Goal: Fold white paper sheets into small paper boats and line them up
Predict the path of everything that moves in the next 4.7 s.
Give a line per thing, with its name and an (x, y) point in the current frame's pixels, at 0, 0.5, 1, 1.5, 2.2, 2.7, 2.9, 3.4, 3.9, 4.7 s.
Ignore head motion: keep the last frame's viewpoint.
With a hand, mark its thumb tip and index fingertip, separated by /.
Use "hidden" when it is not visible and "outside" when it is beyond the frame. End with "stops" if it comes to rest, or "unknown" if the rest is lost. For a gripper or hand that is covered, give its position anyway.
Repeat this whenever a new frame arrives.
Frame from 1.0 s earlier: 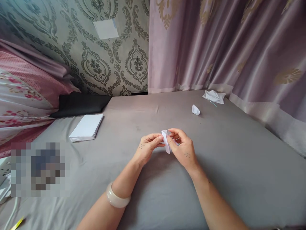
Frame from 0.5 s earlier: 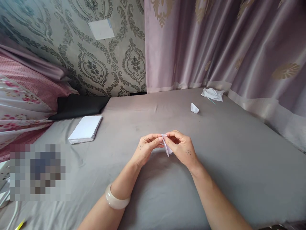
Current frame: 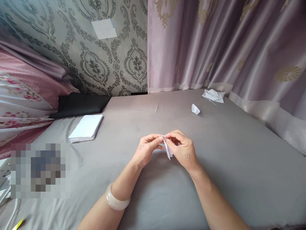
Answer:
folded white paper sheet: (168, 148) (165, 142) (163, 149) (157, 149) (160, 150) (161, 150) (162, 149) (164, 151) (158, 152) (162, 150)
left hand: (164, 138)/(165, 139) (162, 137)/(164, 139) (159, 137)/(161, 138) (156, 135)/(157, 137) (160, 136)/(160, 140) (162, 137)/(163, 139) (163, 138)/(164, 138) (163, 138)/(164, 140) (159, 137)/(157, 141) (161, 137)/(160, 138)
right hand: (166, 139)/(164, 140) (168, 140)/(162, 140) (168, 142)/(158, 138) (168, 146)/(156, 142) (163, 140)/(159, 140) (164, 140)/(161, 141) (165, 139)/(163, 141) (164, 137)/(163, 141) (162, 141)/(157, 139) (163, 138)/(161, 137)

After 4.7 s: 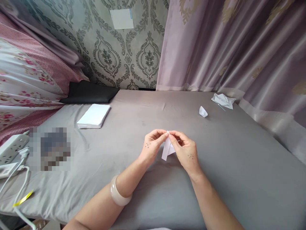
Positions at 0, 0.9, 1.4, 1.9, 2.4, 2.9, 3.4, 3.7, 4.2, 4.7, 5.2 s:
folded white paper sheet: (168, 147) (171, 151) (168, 153) (182, 151) (173, 126) (177, 130) (168, 135) (167, 134) (170, 134) (169, 134) (170, 137)
left hand: (169, 134)/(168, 135) (171, 136)/(171, 137) (170, 136)/(167, 140) (171, 140)/(175, 140) (169, 137)/(167, 142) (175, 140)/(171, 146) (164, 131)/(165, 131) (165, 131)/(165, 131) (170, 134)/(172, 133) (169, 134)/(172, 131) (171, 136)/(174, 133)
right hand: (171, 135)/(168, 134) (171, 136)/(168, 139) (168, 139)/(168, 144) unknown

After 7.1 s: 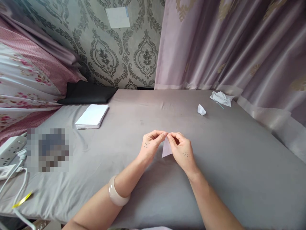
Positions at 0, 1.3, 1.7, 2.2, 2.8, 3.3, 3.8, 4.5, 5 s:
folded white paper sheet: (167, 147) (167, 146) (167, 147) (165, 148) (161, 148) (156, 148) (164, 148) (168, 151) (174, 143)
left hand: (167, 134)/(168, 136) (167, 133)/(166, 134) (166, 134)/(166, 137) (165, 135)/(164, 138) (163, 134)/(163, 137) (162, 132)/(158, 137) (166, 132)/(165, 136) (165, 139)/(165, 140) (171, 138)/(173, 140)
right hand: (169, 135)/(166, 138) (166, 135)/(164, 134) (167, 134)/(167, 134) (166, 135)/(166, 135) (168, 138)/(161, 135) (165, 143)/(157, 138) (165, 135)/(163, 138) (166, 138)/(167, 141) (175, 132)/(175, 134)

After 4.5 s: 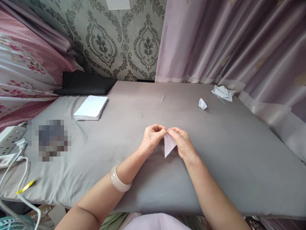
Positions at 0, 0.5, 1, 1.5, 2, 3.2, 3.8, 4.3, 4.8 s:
folded white paper sheet: (169, 143) (175, 135) (173, 134) (169, 138) (160, 130) (161, 134) (162, 135) (165, 130) (162, 132)
left hand: (166, 131)/(166, 132) (173, 130)/(174, 133) (173, 130)/(175, 132) (174, 137)/(172, 133) (160, 130)/(160, 129) (157, 134)/(161, 132) (154, 136)/(159, 134) (165, 130)/(167, 124) (166, 129)/(167, 124)
right hand: (167, 130)/(168, 133) (176, 125)/(177, 127) (176, 125)/(176, 125) (170, 128)/(167, 129) (162, 136)/(162, 124) (164, 131)/(162, 133) (164, 134)/(160, 131) (170, 129)/(167, 125) (171, 135)/(166, 129)

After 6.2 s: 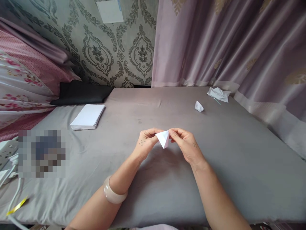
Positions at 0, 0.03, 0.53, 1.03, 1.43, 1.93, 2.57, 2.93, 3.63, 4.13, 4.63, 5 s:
folded white paper sheet: (163, 138) (163, 138) (160, 140) (161, 141) (161, 147) (162, 144) (162, 147) (166, 139) (163, 138) stops
left hand: (165, 136)/(167, 135) (165, 136)/(167, 135) (160, 137)/(164, 139) (159, 137)/(162, 141) (168, 140)/(167, 144) (164, 136)/(164, 139) (165, 136)/(164, 140) (166, 135)/(167, 139) (163, 133)/(163, 138) (160, 135)/(159, 137) (158, 137)/(161, 139) (158, 137)/(160, 140)
right hand: (169, 130)/(167, 134) (169, 130)/(167, 134) (168, 134)/(167, 137) (171, 140)/(171, 144) (169, 138)/(169, 142) (165, 137)/(162, 140) (164, 138)/(163, 143) (168, 134)/(165, 137) (166, 134)/(165, 136) (166, 135)/(165, 137) (168, 138)/(159, 136) (170, 140)/(161, 137)

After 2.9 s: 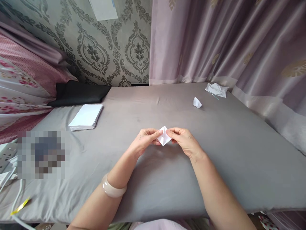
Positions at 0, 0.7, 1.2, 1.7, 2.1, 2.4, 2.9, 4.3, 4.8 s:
left hand: (164, 131)/(165, 136) (161, 130)/(162, 135) (158, 132)/(158, 135) (157, 134)/(159, 137) (157, 135)/(159, 137) (157, 140)/(159, 137) (159, 135)/(161, 135) (156, 137)/(158, 138) (155, 134)/(156, 136)
right hand: (166, 131)/(163, 134) (165, 131)/(163, 133) (165, 132)/(164, 134) (167, 135)/(158, 134) (169, 136)/(159, 134) (169, 138)/(161, 136) (165, 135)/(162, 136) (165, 141)/(161, 137) (165, 134)/(163, 137)

